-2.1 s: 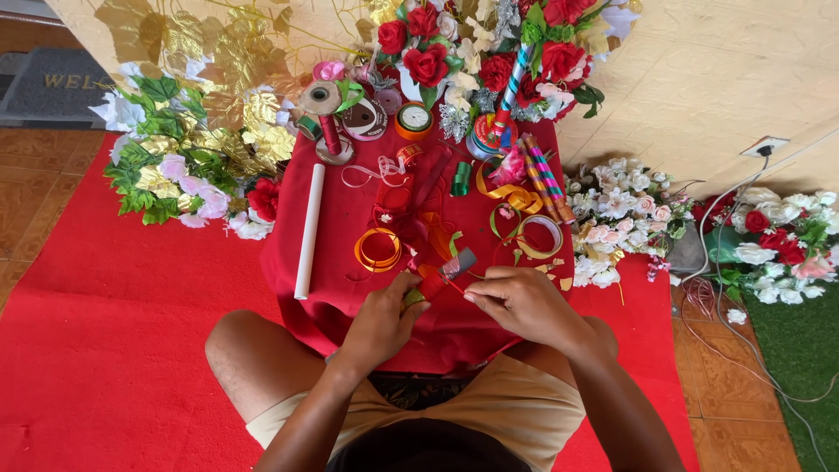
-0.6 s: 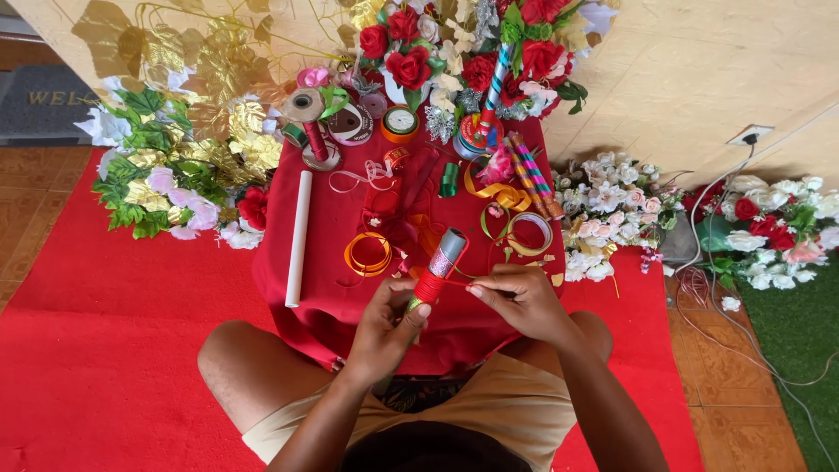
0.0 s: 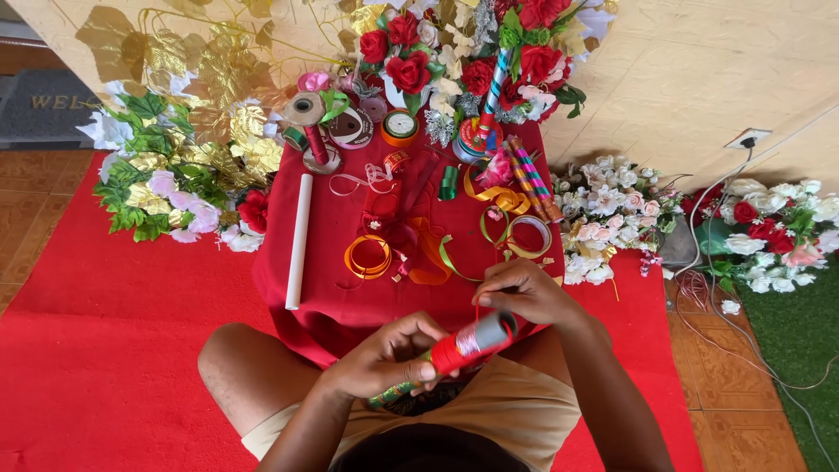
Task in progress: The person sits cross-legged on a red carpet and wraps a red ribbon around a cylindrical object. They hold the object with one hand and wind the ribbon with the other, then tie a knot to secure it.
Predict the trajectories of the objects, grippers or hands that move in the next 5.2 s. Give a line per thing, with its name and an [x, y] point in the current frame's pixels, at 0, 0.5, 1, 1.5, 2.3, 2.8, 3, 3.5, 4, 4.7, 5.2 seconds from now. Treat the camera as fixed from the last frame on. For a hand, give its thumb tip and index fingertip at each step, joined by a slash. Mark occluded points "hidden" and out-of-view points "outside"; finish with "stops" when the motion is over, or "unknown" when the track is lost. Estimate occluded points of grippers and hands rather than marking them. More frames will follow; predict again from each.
green and gold wrapped tube: [435, 363] [395, 327] [405, 324] [417, 344] [436, 398] [392, 319] [395, 312] [421, 346] [436, 391] [391, 324] [403, 314]
thin red ribbon: [451, 353] [430, 307] [419, 297] [432, 315] [459, 403] [419, 302] [414, 291] [436, 320] [455, 391] [421, 303] [417, 291]
left hand: [433, 373]/[448, 350] [419, 328]/[417, 308] [416, 316]/[414, 300] [420, 337]/[428, 320] [435, 410]/[452, 392] [412, 323]/[407, 308] [410, 314]/[407, 299] [423, 344]/[432, 324] [434, 400]/[450, 384] [412, 326]/[408, 306] [414, 316]/[407, 296]
right hand: [479, 301]/[470, 302] [461, 316]/[453, 314] [470, 314]/[457, 308] [475, 305]/[467, 297] [465, 330]/[456, 323] [449, 324]/[444, 318] [457, 316]/[449, 303] [473, 307]/[461, 306] [462, 315]/[455, 314] [461, 310]/[455, 312] [482, 308]/[473, 300]

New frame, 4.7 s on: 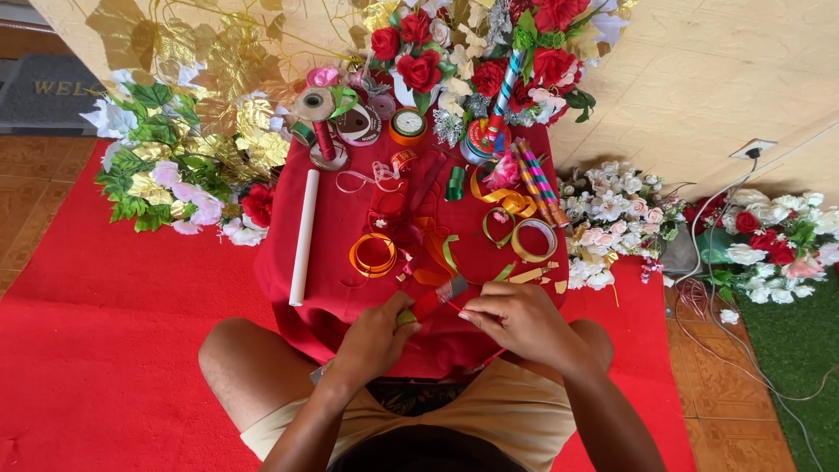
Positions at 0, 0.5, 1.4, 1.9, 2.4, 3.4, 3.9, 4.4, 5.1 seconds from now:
green and gold wrapped tube: [396, 324] [410, 315] [414, 312] [426, 334] [422, 350] [402, 343] [391, 286] [388, 294] [397, 272]
thin red ribbon: [427, 304] [425, 292] [427, 291] [434, 316] [429, 338] [443, 331] [410, 265] [422, 267] [411, 253]
light green ribbon strip: [450, 253] [450, 253] [485, 289] [486, 283] [464, 269] [459, 263] stops
left hand: [418, 326]/[414, 306] [421, 317]/[414, 297] [425, 318]/[415, 290] [424, 341]/[427, 320] [415, 359]/[424, 335] [426, 347]/[425, 332] [407, 289]/[396, 274] [409, 289]/[408, 273] [410, 277]/[396, 262]
right hand: [469, 313]/[462, 315] [490, 311]/[481, 302] [502, 313]/[494, 306] [504, 295]/[493, 287] [499, 288]/[488, 285] [486, 280]/[477, 272] [482, 287]/[472, 285] [484, 288]/[472, 288] [490, 282]/[481, 279]

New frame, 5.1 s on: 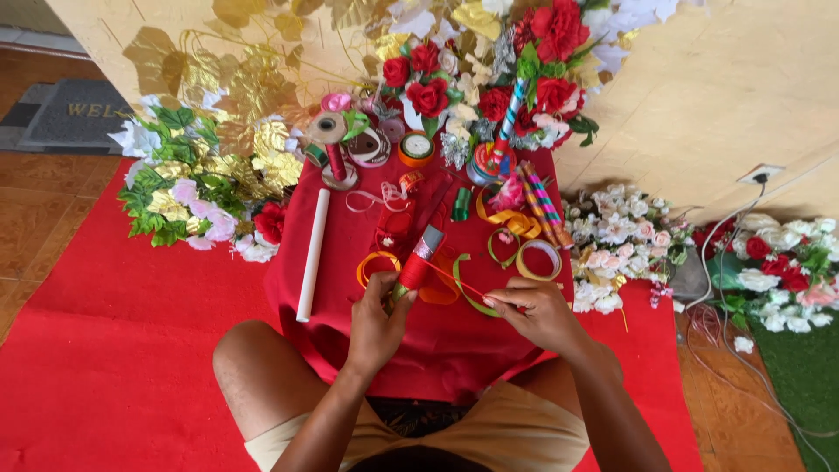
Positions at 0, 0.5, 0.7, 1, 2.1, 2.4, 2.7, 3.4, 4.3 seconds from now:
green and gold wrapped tube: [400, 290] [440, 291] [444, 270] [437, 255] [407, 291] [387, 271] [384, 258] [389, 246] [428, 260]
thin red ribbon: [414, 271] [447, 259] [452, 245] [448, 238] [443, 288] [423, 250] [417, 230] [418, 220] [442, 234]
left hand: [413, 295]/[399, 281] [442, 281]/[439, 269] [445, 264]/[448, 254] [434, 249]/[445, 240] [425, 298]/[431, 288] [407, 271]/[410, 259] [406, 257]/[402, 241] [409, 244]/[403, 226] [431, 252]/[432, 242]
right hand: [491, 301]/[482, 299] [513, 259]/[501, 253] [508, 238]/[498, 239] [489, 226]/[483, 233] [466, 237]/[465, 233] [463, 241]/[459, 239] [461, 245]/[457, 244] [462, 244]/[459, 242] [474, 230]/[465, 228]

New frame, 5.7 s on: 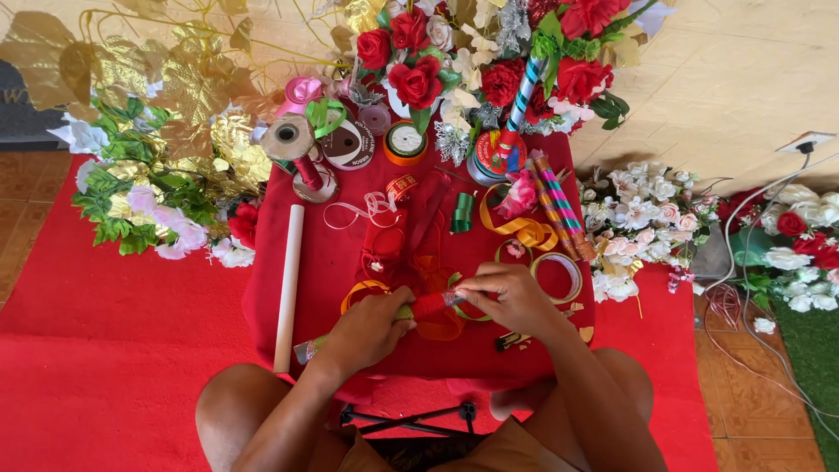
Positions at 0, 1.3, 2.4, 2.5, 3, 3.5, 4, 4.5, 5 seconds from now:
green and gold wrapped tube: [384, 319] [379, 288] [433, 344] [437, 366] outside outside outside [430, 446] [428, 440]
thin red ribbon: [429, 305] [419, 262] [451, 309] [455, 326] [473, 450] outside outside [436, 440] [437, 436]
left hand: [410, 323]/[413, 306] [401, 282]/[402, 267] [436, 339]/[441, 319] [436, 360]/[443, 338] [447, 467]/[491, 428] outside outside/[463, 451] [449, 454]/[434, 407] [450, 443]/[431, 394]
right hand: [461, 292]/[452, 290] [459, 284]/[450, 281] [480, 294]/[456, 281] [483, 311]/[460, 298] [503, 448]/[473, 408] outside outside/[477, 457] [486, 453]/[468, 432] outside/[460, 470]

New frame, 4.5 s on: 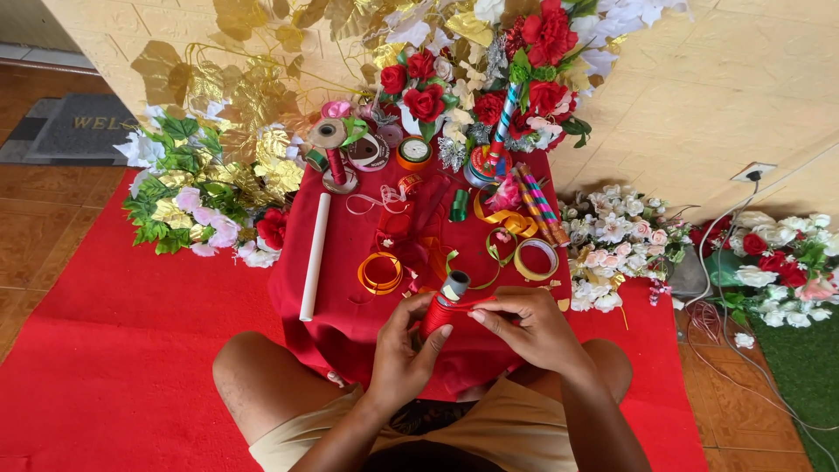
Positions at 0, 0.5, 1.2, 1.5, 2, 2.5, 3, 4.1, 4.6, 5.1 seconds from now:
green and gold wrapped tube: [434, 324] [433, 322] [438, 362] [436, 364] [430, 361] [432, 355] [435, 358] [433, 367] stops
thin red ribbon: [439, 315] [440, 312] [447, 321] [446, 321] [441, 319] [442, 318] [443, 324] [444, 351] [457, 366] [460, 369]
left hand: [449, 329]/[437, 296] [449, 324]/[435, 289] [443, 328]/[443, 299] [443, 328]/[444, 300] [439, 324]/[438, 297] [439, 328]/[438, 297] [438, 333]/[440, 299] [438, 345]/[451, 327] [465, 383]/[469, 346] [479, 393]/[476, 347]
right hand: [475, 315]/[462, 308] [467, 338]/[456, 329] [488, 316]/[478, 316] [486, 318]/[476, 317] [474, 322]/[465, 323] [482, 318]/[473, 316] [481, 315]/[472, 316] [475, 322]/[463, 323] [479, 338]/[477, 341] [474, 345]/[474, 346]

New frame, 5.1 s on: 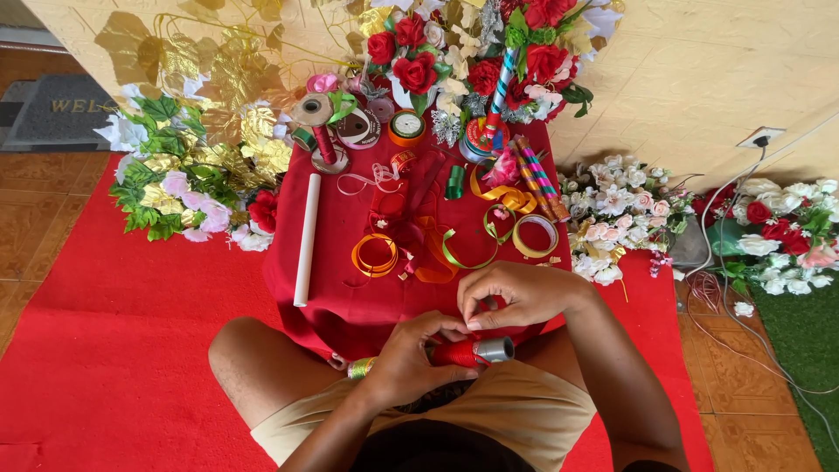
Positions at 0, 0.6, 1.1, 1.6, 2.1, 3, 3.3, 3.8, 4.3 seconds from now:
green and gold wrapped tube: [430, 358] [405, 352] [408, 345] [394, 338] [393, 344] [408, 350] [425, 367] [428, 362] [433, 358]
thin red ribbon: [455, 354] [443, 332] [436, 325] [431, 315] [442, 319] [435, 321] [445, 334] [444, 327] [446, 325]
left hand: [475, 377]/[472, 331] [459, 340]/[454, 312] [457, 334]/[444, 307] [438, 319]/[436, 299] [445, 323]/[449, 307] [449, 333]/[434, 296] [446, 311]/[459, 310] [451, 307]/[465, 304] [448, 302]/[465, 303]
right hand: [468, 330]/[468, 331] [476, 316]/[467, 295] [469, 323]/[472, 289] [475, 330]/[474, 301] [458, 324]/[456, 314] [451, 323]/[449, 316] [462, 326]/[461, 318] [463, 317]/[462, 311] [464, 316]/[463, 312]

